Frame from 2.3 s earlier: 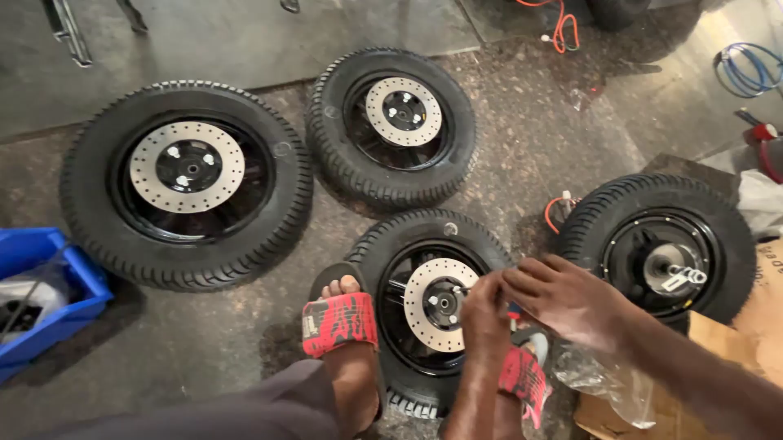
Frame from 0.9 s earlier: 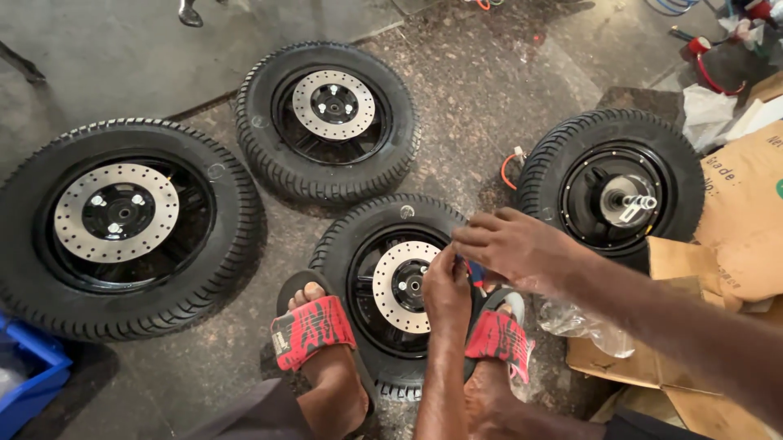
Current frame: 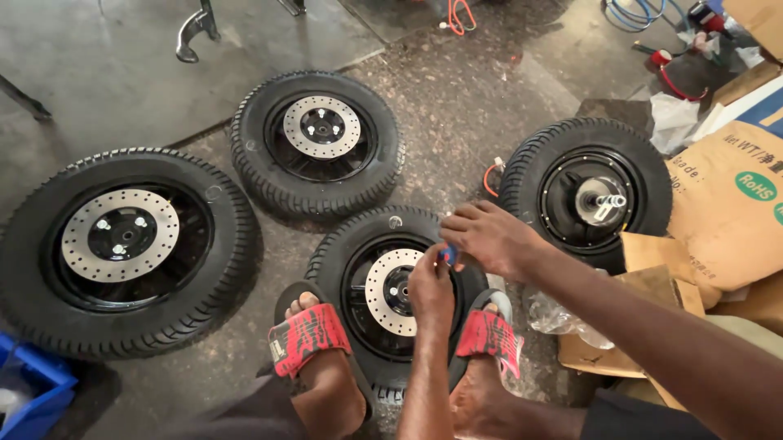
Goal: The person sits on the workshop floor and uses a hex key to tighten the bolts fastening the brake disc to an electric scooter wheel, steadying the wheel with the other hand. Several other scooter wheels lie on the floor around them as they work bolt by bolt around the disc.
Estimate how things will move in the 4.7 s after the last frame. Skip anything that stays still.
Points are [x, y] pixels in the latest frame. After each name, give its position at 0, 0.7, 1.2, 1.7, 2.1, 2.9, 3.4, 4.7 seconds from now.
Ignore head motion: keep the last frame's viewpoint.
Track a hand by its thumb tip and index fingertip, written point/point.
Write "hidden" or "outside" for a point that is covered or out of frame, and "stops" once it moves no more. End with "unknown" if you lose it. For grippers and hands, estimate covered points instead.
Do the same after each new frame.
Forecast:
blue and red T-handle hex key: [448, 255] [448, 245] [436, 251] [453, 274] [443, 260] [452, 262] [446, 254] [446, 249]
left hand: [444, 258]/[445, 247] [440, 287]/[418, 256] [432, 265]/[432, 252] [432, 266]/[429, 252] [448, 268]/[438, 252] [445, 261]/[440, 247] [451, 262]/[445, 244] [443, 259]/[439, 246]
right hand: [459, 270]/[447, 239] [443, 239]/[459, 251] [429, 260]/[449, 233] [466, 292]/[428, 261] [435, 220]/[459, 235] [444, 233]/[469, 249] [441, 244]/[456, 238] [439, 223]/[463, 250]

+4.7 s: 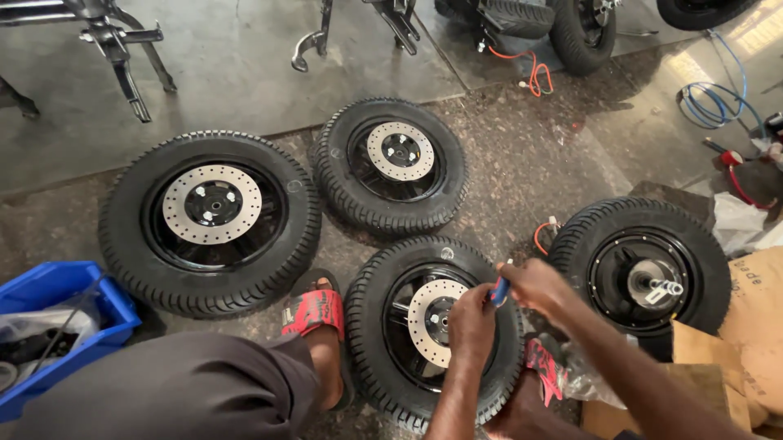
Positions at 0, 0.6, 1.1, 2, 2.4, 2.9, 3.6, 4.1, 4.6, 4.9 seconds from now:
blue and red T-handle hex key: [499, 291] [479, 298] [485, 282] [491, 282] [486, 302] [486, 298] [474, 299] [470, 316] [478, 321] [481, 318]
left hand: [495, 299]/[494, 286] [492, 298]/[498, 287] [498, 295]/[493, 298] [498, 304]/[490, 294] [487, 301]/[484, 292] [413, 288]/[407, 283] [472, 302]/[473, 300] [467, 305]/[474, 291] [468, 308]/[466, 296] [467, 308]/[469, 295]
right hand: [497, 265]/[513, 297] [489, 292]/[490, 312] [475, 287]/[479, 264] [489, 298]/[485, 285] [499, 309]/[487, 296] [496, 307]/[507, 297] [522, 337]/[465, 297] [478, 321]/[478, 310] [491, 323]/[482, 310] [481, 329]/[482, 319]

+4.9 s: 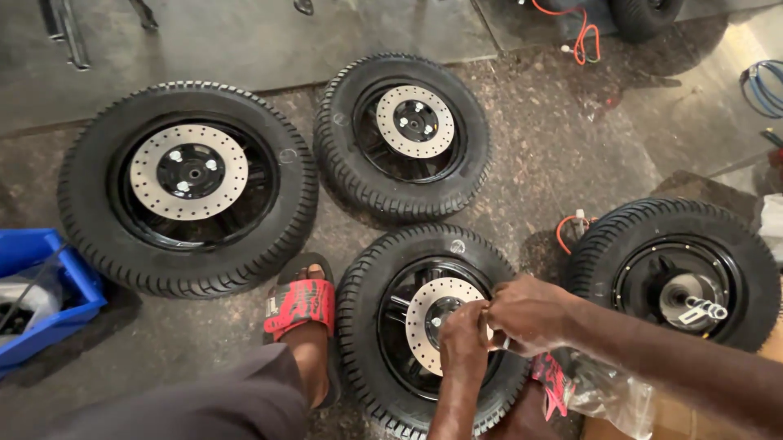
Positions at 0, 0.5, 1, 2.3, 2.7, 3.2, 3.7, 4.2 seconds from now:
blue and red T-handle hex key: [499, 332] [494, 329] [495, 332] [483, 317] [488, 292] [507, 317] [494, 317] [496, 312]
left hand: [483, 318]/[486, 303] [518, 338]/[485, 297] [486, 304]/[497, 295] [494, 310]/[482, 293] [504, 298]/[489, 292] [503, 311]/[496, 320] [478, 301]/[495, 279] [478, 287]/[508, 276]
right hand: [500, 348]/[502, 337] [510, 339]/[496, 328] [503, 332]/[495, 322] [490, 326]/[489, 298] [477, 310]/[481, 289] [514, 339]/[508, 304] [496, 336]/[491, 298] [491, 318]/[491, 293]

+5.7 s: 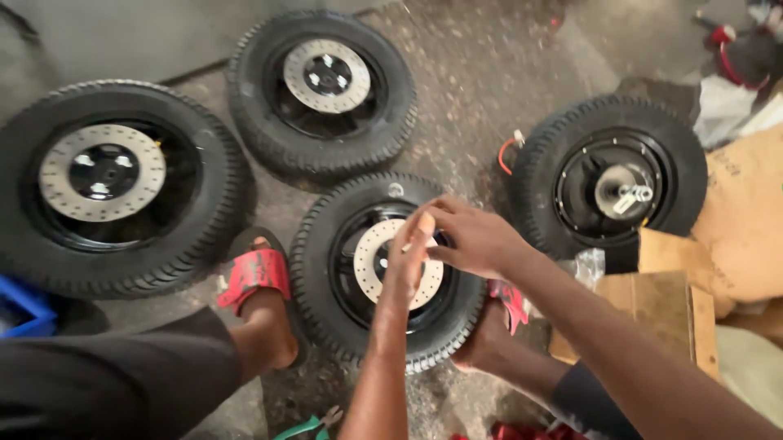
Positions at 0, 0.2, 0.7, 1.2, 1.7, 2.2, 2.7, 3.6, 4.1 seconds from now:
blue and red T-handle hex key: [422, 238] [431, 225] [448, 227] [441, 240] [420, 234] [418, 226] [404, 238] [405, 237] [414, 239]
left hand: [423, 219]/[437, 205] [422, 240]/[421, 204] [321, 213]/[336, 216] [354, 248]/[356, 248] [358, 251]/[360, 253] [380, 245]/[356, 231] [393, 238]/[394, 232] [409, 238]/[405, 225] [411, 244]/[404, 225]
right hand: [429, 251]/[421, 215] [420, 252]/[421, 215] [443, 219]/[439, 224] [444, 246]/[432, 235] [422, 245]/[411, 236] [400, 234]/[397, 227] [414, 280]/[374, 230] [414, 259]/[395, 214] [407, 245]/[442, 233]

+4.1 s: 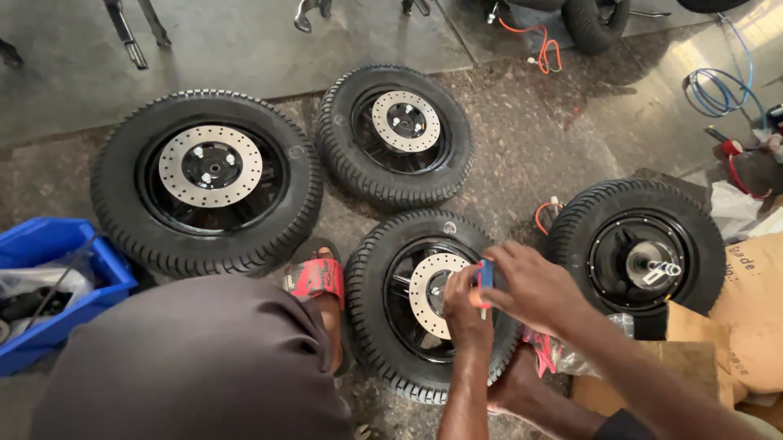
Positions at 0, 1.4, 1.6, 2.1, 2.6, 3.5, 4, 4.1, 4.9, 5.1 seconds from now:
blue and red T-handle hex key: [485, 279] [471, 272] [480, 279] [480, 275] [484, 294] [485, 284] [482, 284] [479, 275] [488, 300] [480, 306]
right hand: [480, 282]/[507, 278] [474, 281]/[474, 266] [482, 291]/[469, 250] [484, 272]/[503, 290] [506, 314]/[474, 272] [506, 295]/[463, 262] [499, 303]/[473, 259] [476, 304]/[492, 278] [503, 319]/[476, 277] [494, 327]/[473, 285]

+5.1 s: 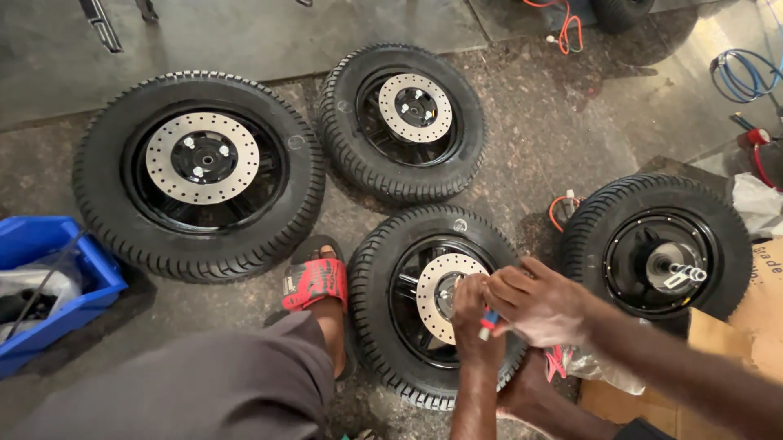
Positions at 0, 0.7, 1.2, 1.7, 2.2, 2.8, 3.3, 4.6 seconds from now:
blue and red T-handle hex key: [491, 318] [492, 289] [487, 294] [491, 296] [496, 317] [480, 270] [479, 281] [491, 287]
left hand: [497, 292]/[489, 283] [488, 291]/[486, 283] [494, 298]/[485, 282] [489, 287]/[484, 286] [491, 289]/[486, 292] [489, 277]/[483, 276] [498, 284]/[489, 278] [498, 283]/[494, 277]
right hand: [506, 341]/[484, 295] [515, 311]/[475, 264] [488, 321]/[495, 290] [493, 308]/[508, 268] [521, 313]/[486, 298] [481, 275]/[498, 292] [513, 288]/[490, 283] [473, 293]/[480, 295]

